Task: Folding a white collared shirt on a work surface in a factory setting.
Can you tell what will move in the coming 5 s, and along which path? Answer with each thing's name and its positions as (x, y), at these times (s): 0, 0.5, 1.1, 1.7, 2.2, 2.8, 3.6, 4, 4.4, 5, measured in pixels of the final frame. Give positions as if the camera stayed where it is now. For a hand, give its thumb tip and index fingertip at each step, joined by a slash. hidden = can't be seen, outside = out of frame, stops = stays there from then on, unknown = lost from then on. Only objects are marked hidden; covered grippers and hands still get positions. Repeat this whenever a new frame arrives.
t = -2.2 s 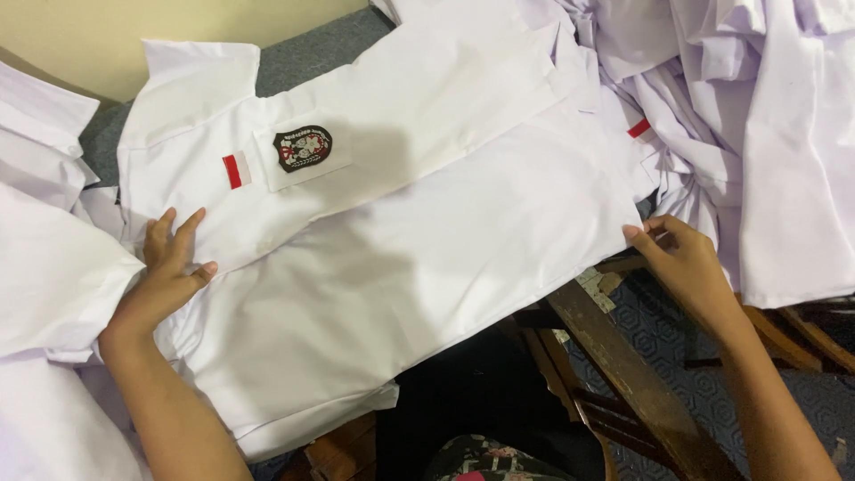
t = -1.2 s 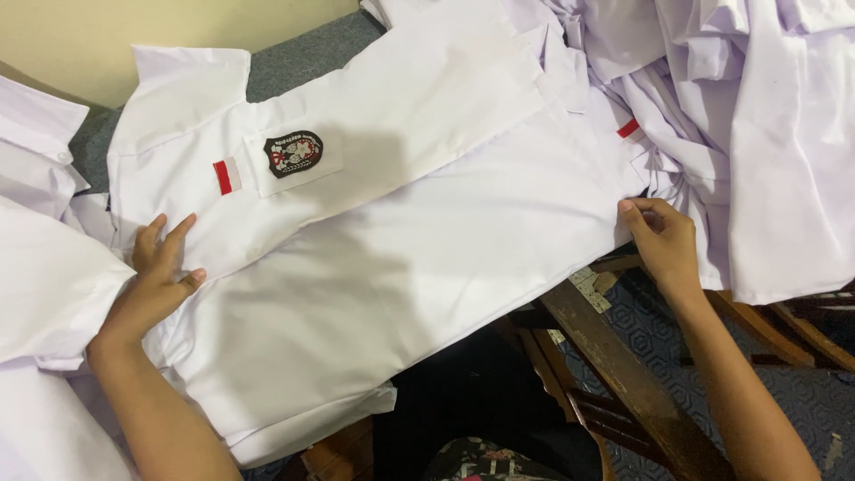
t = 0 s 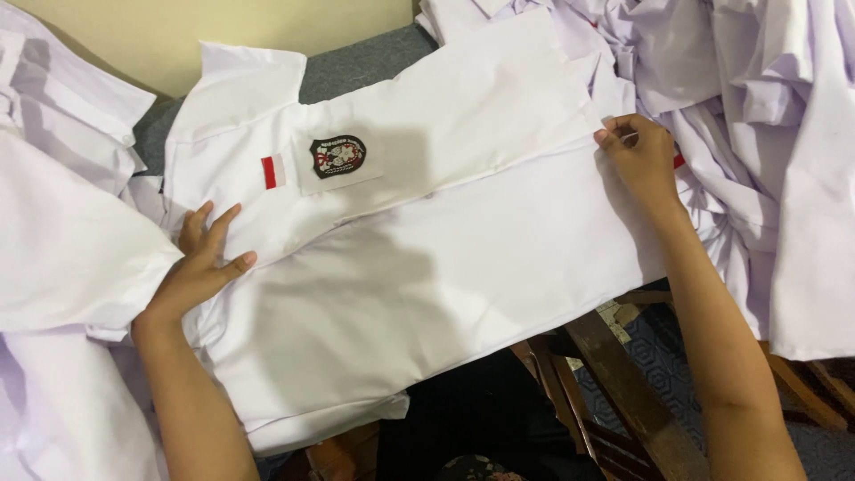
left hand: (250, 254)/(239, 209) (323, 215)/(330, 203) (344, 193)/(344, 214) (346, 200)/(348, 202) (328, 233)/(329, 223) (356, 208)/(352, 206) (360, 201)/(359, 209) stops
right hand: (601, 133)/(601, 129) (443, 171)/(439, 165) (371, 198)/(374, 195) (366, 208)/(363, 197) (368, 202)/(374, 201) stops

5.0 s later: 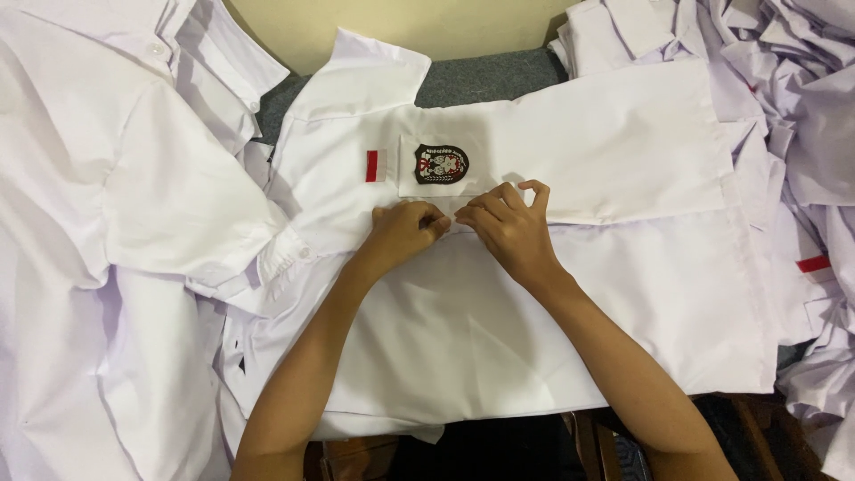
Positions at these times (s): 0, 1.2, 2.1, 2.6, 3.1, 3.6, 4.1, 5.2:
left hand: (452, 222)/(447, 224) (445, 207)/(443, 210) (447, 216)/(444, 221) (449, 236)/(446, 219) (447, 231)/(447, 221) (445, 233)/(443, 224) (441, 236)/(436, 228) (439, 241)/(431, 241)
right hand: (461, 216)/(466, 214) (448, 243)/(453, 235) (455, 234)/(454, 238) (458, 229)/(461, 235) (454, 231)/(456, 209) (452, 239)/(454, 227) (452, 239)/(455, 231) (452, 233)/(456, 233)

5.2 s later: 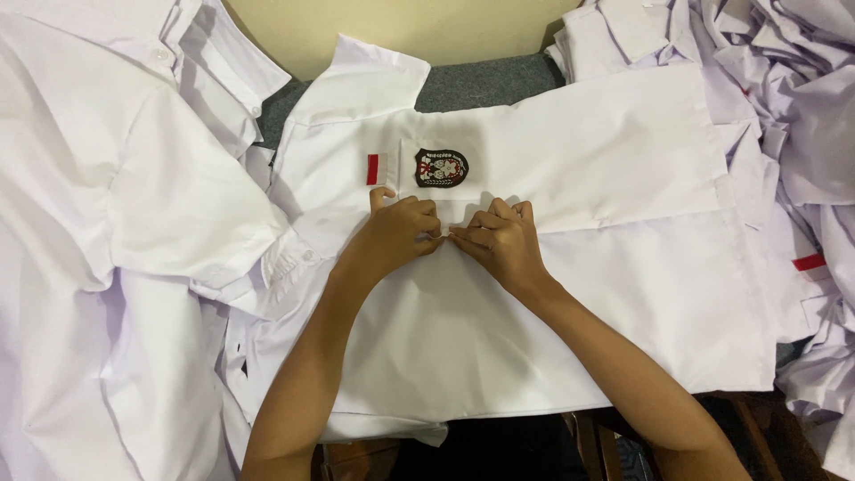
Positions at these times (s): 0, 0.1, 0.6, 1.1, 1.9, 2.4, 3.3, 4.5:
left hand: (439, 244)/(431, 243) (437, 244)/(432, 244) (435, 244)/(433, 243) (407, 221)/(412, 216) (422, 247)/(424, 237) (419, 247)/(427, 236) (415, 249)/(414, 240) (420, 308)/(415, 260)
right hand: (453, 236)/(456, 236) (452, 235)/(456, 236) (449, 231)/(452, 231) (448, 235)/(453, 239) (453, 236)/(455, 235) (477, 235)/(469, 230) (494, 236)/(490, 244) (634, 262)/(633, 251)

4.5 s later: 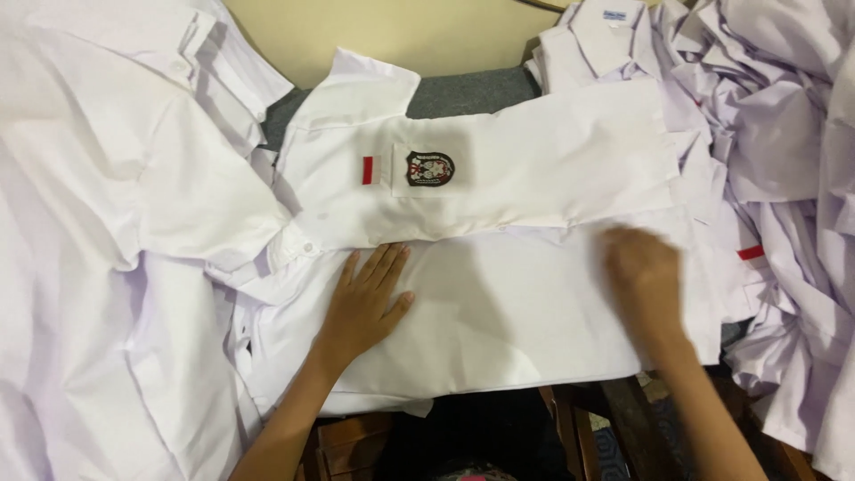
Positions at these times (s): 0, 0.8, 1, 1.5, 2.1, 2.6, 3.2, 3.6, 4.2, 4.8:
left hand: (412, 293)/(407, 250) (420, 303)/(404, 248) (420, 303)/(414, 257) (384, 251)/(389, 217) (462, 248)/(465, 220) (502, 228)/(497, 226) (497, 221)/(496, 226) (501, 213)/(502, 221) stops
right hand: (601, 251)/(601, 242) (686, 222)/(706, 239) (689, 220)/(708, 220) (679, 173)/(692, 176) (534, 240)/(540, 237) (519, 231)/(522, 228) (514, 231)/(515, 224) stops

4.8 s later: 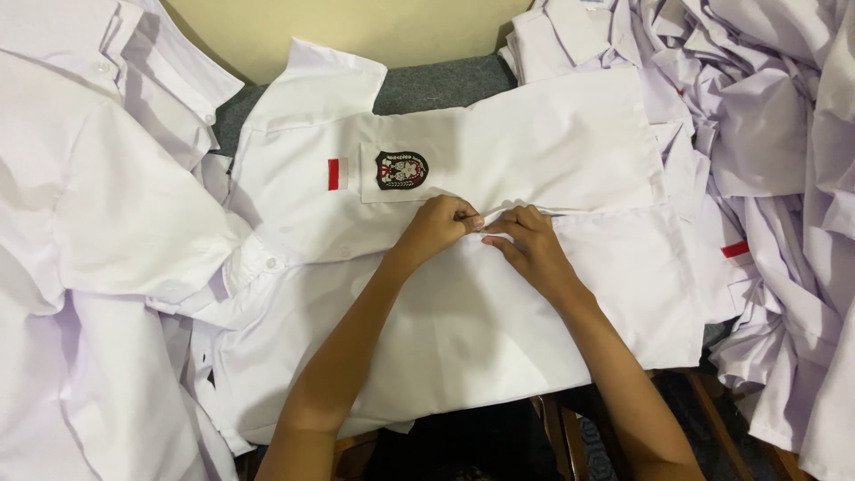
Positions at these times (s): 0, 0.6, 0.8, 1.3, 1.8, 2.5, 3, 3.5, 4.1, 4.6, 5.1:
left hand: (480, 223)/(481, 224) (481, 227)/(482, 225) (478, 223)/(476, 230) (486, 229)/(482, 225) (476, 232)/(474, 224) (472, 237)/(471, 232) (469, 238)/(470, 233) (474, 247)/(470, 232) (474, 238)/(463, 241) (474, 239)/(466, 238) (474, 238)/(467, 233)
right hand: (486, 241)/(487, 235) (487, 237)/(486, 236) (487, 236)/(485, 235) (486, 231)/(489, 213) (488, 233)/(491, 230) (489, 229)/(489, 226) (492, 235)/(489, 229) stops

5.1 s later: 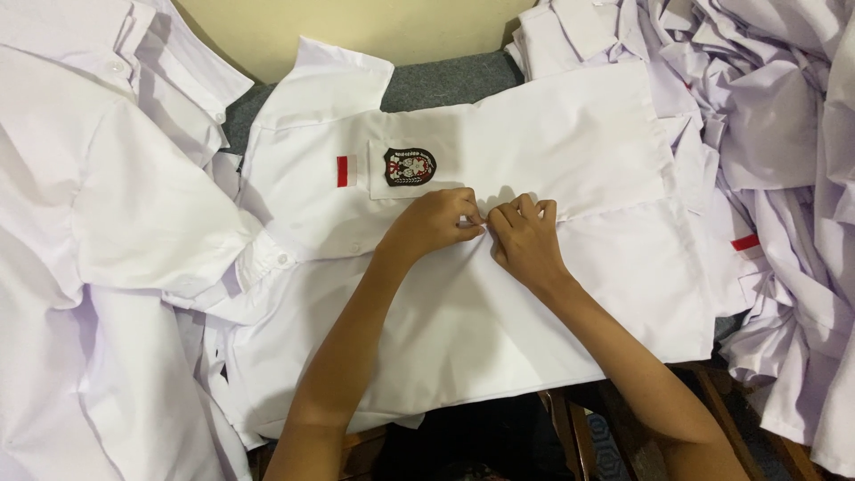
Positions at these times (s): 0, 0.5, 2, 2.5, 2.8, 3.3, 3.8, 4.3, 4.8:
left hand: (482, 232)/(475, 227) (481, 231)/(475, 228) (480, 228)/(473, 227) (478, 226)/(476, 225) (480, 239)/(482, 223) (476, 245)/(475, 224) (476, 201)/(481, 184) (479, 203)/(483, 178) (487, 214)/(483, 175)
right hand: (498, 224)/(494, 228) (496, 224)/(490, 226) (496, 221)/(493, 223) (517, 244)/(513, 240) (507, 230)/(505, 224) (496, 237)/(495, 229) (606, 205)/(608, 184) (669, 160)/(677, 188) (660, 164)/(680, 170)

